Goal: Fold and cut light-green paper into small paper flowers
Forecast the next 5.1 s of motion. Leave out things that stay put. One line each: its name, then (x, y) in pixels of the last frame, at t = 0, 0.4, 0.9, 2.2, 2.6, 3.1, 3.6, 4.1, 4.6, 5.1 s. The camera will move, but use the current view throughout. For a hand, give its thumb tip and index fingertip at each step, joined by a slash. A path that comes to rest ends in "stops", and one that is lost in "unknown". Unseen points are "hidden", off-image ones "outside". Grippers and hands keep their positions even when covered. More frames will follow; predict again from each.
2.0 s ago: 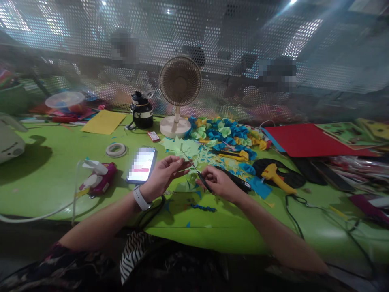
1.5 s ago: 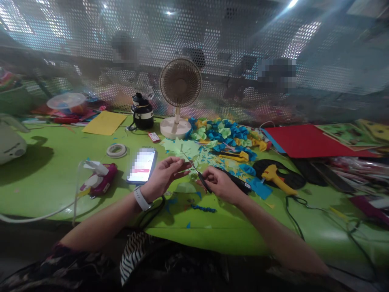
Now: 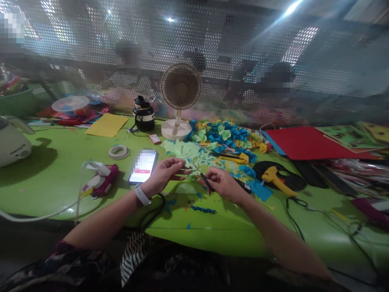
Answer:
black-handled scissors: (203, 178) (226, 152) (229, 157) (228, 164) stops
light-green paper flower piece: (188, 165) (180, 164) (179, 164) (193, 175) (193, 174) (191, 175) (191, 179) stops
left hand: (185, 162)/(183, 164) (179, 157)/(183, 162) (185, 164)/(188, 159) (190, 173)/(192, 165) (190, 191)/(184, 187) (191, 180)/(193, 170) (192, 184)/(194, 174) stops
right hand: (197, 183)/(207, 182) (223, 160)/(232, 161) (227, 164)/(231, 164) (199, 177)/(202, 182) (201, 175)/(204, 180) (199, 178)/(202, 182) (195, 182)/(199, 185) (194, 183)/(198, 187) (194, 183)/(199, 186) (193, 184)/(197, 177)

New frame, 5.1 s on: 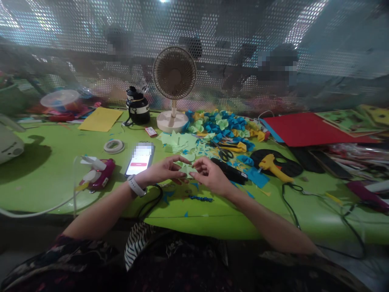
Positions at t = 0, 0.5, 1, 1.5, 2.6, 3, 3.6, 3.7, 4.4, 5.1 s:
black stapler: (231, 172) (231, 172) (231, 172) (231, 172) (231, 172) (231, 172) (231, 172) (231, 172) (223, 177) (223, 183)
light-green paper flower piece: (187, 170) (189, 166) (190, 166) (189, 166) (189, 165) (190, 165) (189, 164) (189, 164) (194, 169) (201, 180)
left hand: (187, 176)/(190, 164) (189, 171)/(183, 172) (189, 169)/(185, 172) (189, 169)/(185, 172) (189, 167)/(185, 171) (189, 167)/(184, 170) (187, 168)/(183, 168) (187, 168)/(183, 169) (192, 172)/(186, 171) (204, 183)/(198, 181)
right hand: (189, 174)/(194, 167) (190, 171)/(194, 162) (191, 170)/(193, 161) (191, 169)/(192, 161) (191, 169)/(192, 161) (191, 169)/(193, 161) (192, 168)/(192, 160) (195, 166)/(195, 157) (220, 179)/(217, 171) (214, 180)/(213, 169)

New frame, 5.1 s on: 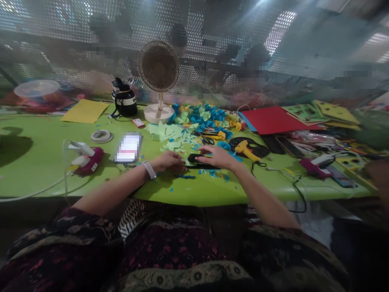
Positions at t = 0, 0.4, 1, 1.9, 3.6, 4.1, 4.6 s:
left hand: (188, 164)/(183, 163) (189, 164)/(184, 159) (188, 164)/(183, 159) (187, 164)/(183, 159) (210, 150)/(202, 156) (207, 151)/(203, 157) (192, 148)/(196, 140)
right hand: (196, 159)/(196, 152) (175, 141)/(179, 144) (175, 146)/(178, 147) (174, 148)/(179, 147) unknown

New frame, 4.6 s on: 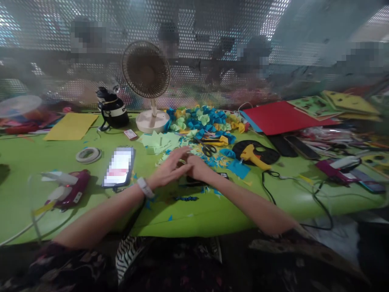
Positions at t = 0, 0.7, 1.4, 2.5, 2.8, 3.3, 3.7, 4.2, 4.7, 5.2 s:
black stapler: hidden (205, 178) (204, 158) (205, 154) stops
light-green paper flower piece: hidden (182, 172) (175, 181) (171, 179) (178, 149) (175, 133) hidden hidden hidden hidden
left hand: (189, 164)/(194, 154) (187, 179)/(185, 172) (173, 182)/(172, 178) (169, 184)/(172, 178) (166, 170)/(167, 169) stops

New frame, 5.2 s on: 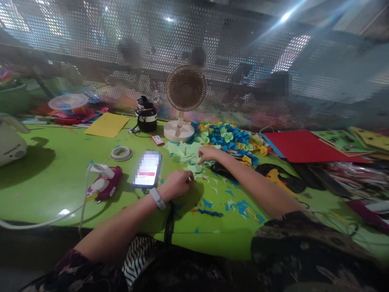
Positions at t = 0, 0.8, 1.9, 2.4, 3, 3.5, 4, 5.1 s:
light-green paper flower piece: (195, 166) (202, 170) (207, 172) (206, 172) (205, 171) (205, 171) (207, 176) (205, 187)
left hand: (194, 182)/(193, 181) (203, 170)/(196, 175) (202, 171)/(197, 176) (200, 170)/(196, 175) (200, 171)/(199, 175) (201, 171)/(199, 176) (207, 178)/(202, 183) (210, 195)/(205, 191)
right hand: (199, 164)/(199, 158) (203, 171)/(206, 171) (210, 178)/(201, 174) (208, 177)/(200, 174) (208, 178)/(200, 174) (207, 178)/(200, 174) (206, 182)/(198, 173) (208, 190)/(198, 179)

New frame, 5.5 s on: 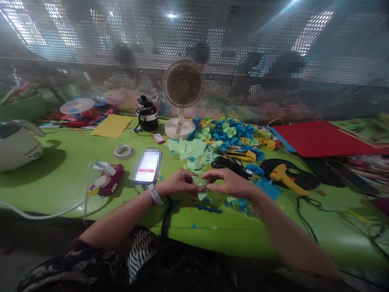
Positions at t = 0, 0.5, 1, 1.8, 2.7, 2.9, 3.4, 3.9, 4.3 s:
light-green paper flower piece: (201, 186) (201, 165) (201, 168) (202, 168) (197, 167) (196, 166) (196, 167) (196, 166) (199, 164)
left hand: (204, 191)/(199, 189) (200, 174)/(198, 163) (196, 170)/(200, 163) (196, 174)/(202, 166) (199, 171)/(199, 161) (198, 170)/(197, 160) (196, 169)/(196, 162) (196, 170)/(197, 170) (191, 162)/(193, 157)
right hand: (207, 187)/(199, 180) (203, 173)/(200, 160) (204, 171)/(203, 158) (206, 173)/(202, 160) (205, 171)/(198, 168) (203, 172)/(195, 166) (202, 170)/(196, 164) (202, 170)/(197, 164) (207, 165)/(201, 162)

